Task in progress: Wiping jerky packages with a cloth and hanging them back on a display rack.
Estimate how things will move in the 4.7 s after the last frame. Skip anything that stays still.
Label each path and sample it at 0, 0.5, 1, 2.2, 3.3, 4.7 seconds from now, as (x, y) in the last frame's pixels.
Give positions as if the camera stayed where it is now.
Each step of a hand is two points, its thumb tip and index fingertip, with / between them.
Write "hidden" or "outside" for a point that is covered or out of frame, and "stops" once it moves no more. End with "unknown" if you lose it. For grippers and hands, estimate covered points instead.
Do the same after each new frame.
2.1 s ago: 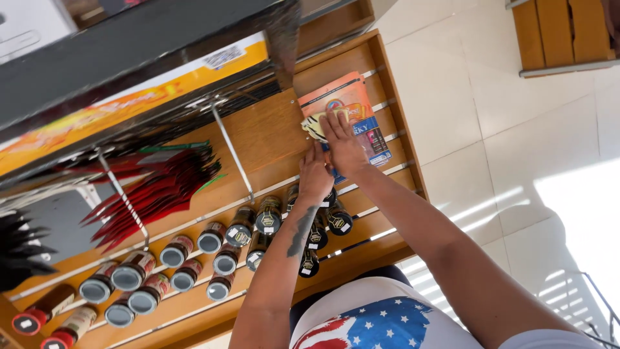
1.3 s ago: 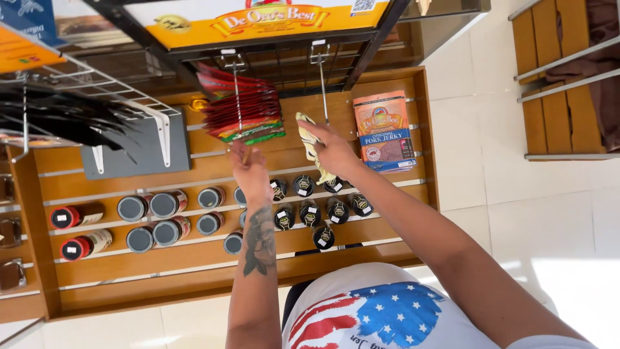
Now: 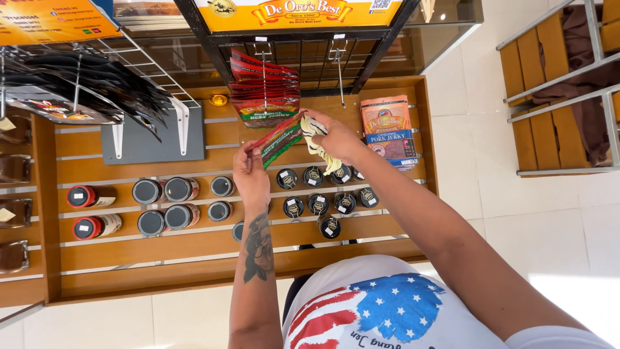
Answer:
yellow cloth with dark stripes: (316, 139) (340, 141) (327, 114) (340, 125) (317, 152) (317, 166)
red and green beef jerky package: (279, 140) (302, 164) (320, 168) (314, 158) (301, 135) (305, 133)
left hand: (259, 148)/(259, 141) (270, 159)/(270, 148) (283, 156)/(285, 139) (280, 151)/(280, 129) (272, 148)/(284, 133) (262, 142)/(291, 131)
right hand: (312, 138)/(303, 111) (339, 145)/(337, 120) (347, 129)/(327, 111) (360, 137)/(353, 102) (336, 172)/(308, 145) (336, 181)/(307, 157)

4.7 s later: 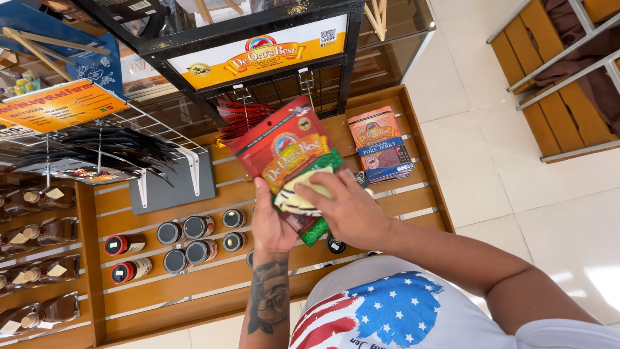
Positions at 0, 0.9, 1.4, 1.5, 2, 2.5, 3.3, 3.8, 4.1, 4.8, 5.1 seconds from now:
yellow cloth with dark stripes: (302, 194) (301, 162) (349, 129) (363, 141) (322, 174) (302, 185) (310, 180) (326, 161) (319, 177) (324, 175) (317, 182)
red and green beef jerky package: (294, 167) (318, 180) (316, 174) (319, 175) (294, 163) (325, 181) (325, 179) (310, 181) (313, 179) (308, 174) (306, 176)
left hand: (253, 182)/(279, 167) (282, 181)/(305, 169) (271, 180)/(289, 166) (271, 179)/(289, 166) (298, 187)/(290, 147) (321, 201)/(315, 182) (320, 203)/(313, 186) (271, 183)/(294, 168) (270, 181)/(297, 167) (262, 174)/(298, 161) (260, 177)/(298, 162)
right hand: (323, 205)/(291, 187) (319, 170)/(301, 142) (349, 146)/(353, 110) (349, 157)/(354, 119) (327, 192)/(319, 153) (315, 204)/(297, 178) (323, 197)/(303, 172) (337, 177)/(322, 150) (331, 193)/(312, 169) (338, 188)/(320, 164) (332, 197)/(310, 174)

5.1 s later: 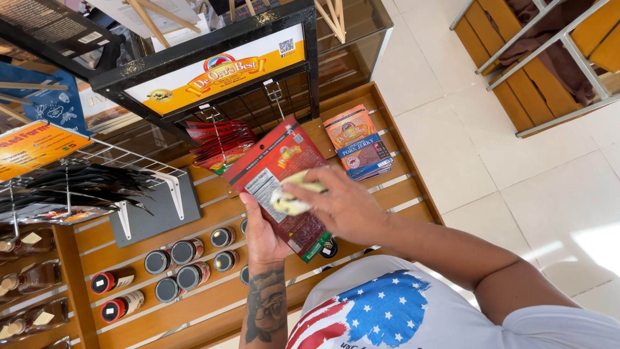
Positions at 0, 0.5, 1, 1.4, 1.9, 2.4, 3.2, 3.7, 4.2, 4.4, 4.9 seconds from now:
yellow cloth with dark stripes: (294, 194) (298, 178) (300, 219) (307, 224) (290, 206) (346, 202) (344, 170) (344, 185) (320, 170) (288, 177) (274, 179)
red and green beef jerky package: (284, 188) (275, 191) (261, 180) (244, 180) (270, 191) (312, 178) (301, 141) (298, 146) (284, 148) stops
red and green beef jerky package: (227, 161) (227, 161) (227, 161) (227, 161) (227, 161) (227, 161) (227, 161) (227, 161) (227, 161) (227, 161) (228, 178)
left hand: (236, 196)/(273, 175) (245, 193)/(265, 175) (220, 196)/(243, 175) (215, 194)/(239, 172) (255, 201)/(289, 186) (325, 194)/(313, 177) (293, 190)/(285, 180) (296, 185)/(288, 177) (269, 198)/(256, 195) (244, 198)/(217, 198) (232, 192)/(208, 188)
right hand: (310, 207)/(285, 188) (312, 191)/(291, 167) (315, 228)/(290, 212) (321, 231)/(296, 222) (303, 219)/(279, 201) (342, 212)/(337, 186) (330, 164)/(333, 156) (332, 173)/(340, 166) (316, 173)/(312, 151) (290, 183)/(277, 157) (272, 186)/(264, 159)

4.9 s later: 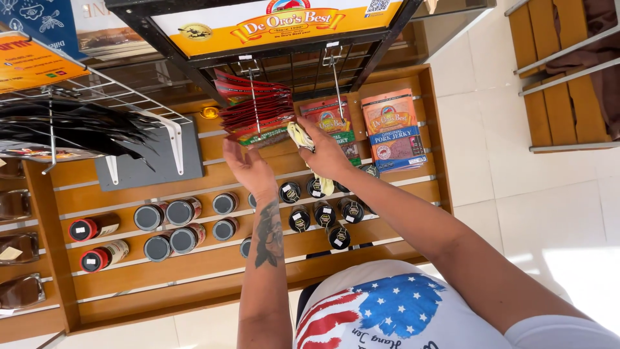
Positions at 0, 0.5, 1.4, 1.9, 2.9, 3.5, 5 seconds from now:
yellow cloth with dark stripes: (304, 142) (305, 144) (305, 143) (321, 125) (317, 143) (339, 123) (337, 133)
red and green beef jerky package: (263, 134) (267, 148) (312, 169) (321, 179) (298, 147) (312, 165) (307, 148)
left hand: (252, 145)/(226, 135) (239, 149)/(229, 151) (280, 166)/(276, 148) (286, 161)/(285, 142) (260, 150)/(258, 133) (264, 155)/(262, 138) (263, 152)/(296, 144)
right hand: (300, 149)/(297, 117) (294, 147)/(297, 127) (326, 164)/(301, 148) (335, 149)/(311, 130) (338, 168)/(307, 151) (337, 138)/(335, 102) (358, 145)/(339, 120)

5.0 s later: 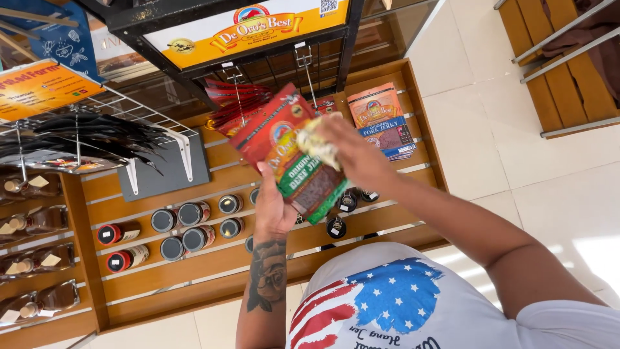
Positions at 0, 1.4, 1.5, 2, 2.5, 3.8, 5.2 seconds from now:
yellow cloth with dark stripes: (318, 141) (280, 193) (288, 202) (293, 171) (300, 156) (333, 187) (374, 170)
red and green beef jerky package: (289, 155) (292, 168) (282, 167) (275, 169) (277, 170) (310, 165) (329, 143)
left hand: (254, 164)/(285, 156) (232, 180)/(278, 156) (219, 183)/(250, 158) (214, 177)/(254, 148) (216, 172)/(255, 146) (326, 185)/(325, 175) (309, 176)/(310, 169)
right hand: (340, 150)/(317, 128) (306, 209)/(276, 195) (316, 215)/(286, 201) (313, 191)/(291, 170) (311, 178)/(296, 153) (316, 196)/(318, 172) (356, 157)/(356, 157)

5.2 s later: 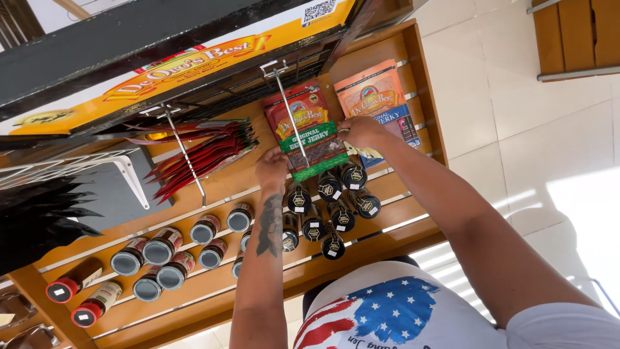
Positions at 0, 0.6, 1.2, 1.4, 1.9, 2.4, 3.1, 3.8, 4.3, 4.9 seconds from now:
yellow cloth with dark stripes: (360, 149) (343, 134) (267, 189) (264, 192) (269, 208) (290, 228) (264, 214) (300, 208) (315, 198) (302, 201)
red and green beef jerky package: (305, 132) (299, 135) (295, 171) stops
red and green beef jerky package: (206, 168) (206, 168) (206, 168) (206, 168) (215, 213) (246, 257) (296, 262) (272, 249) (292, 243) (259, 243)
left hand: (283, 158)/(283, 149) (284, 160)/(279, 153) (215, 184)/(176, 183) (211, 185)/(170, 183) (199, 191)/(183, 191) (226, 227)/(221, 218) (275, 239)/(255, 213) (211, 238)/(220, 203) (219, 231)/(229, 199) (234, 229)/(267, 199)
right hand: (338, 135)/(338, 131) (344, 138)/(347, 134) (271, 189)/(257, 146) (266, 193)/(253, 151) (257, 210)/(258, 180) (279, 220)/(274, 193) (294, 231)/(255, 231) (325, 226)/(297, 220) (333, 209)/(303, 197) (320, 223)/(293, 210)

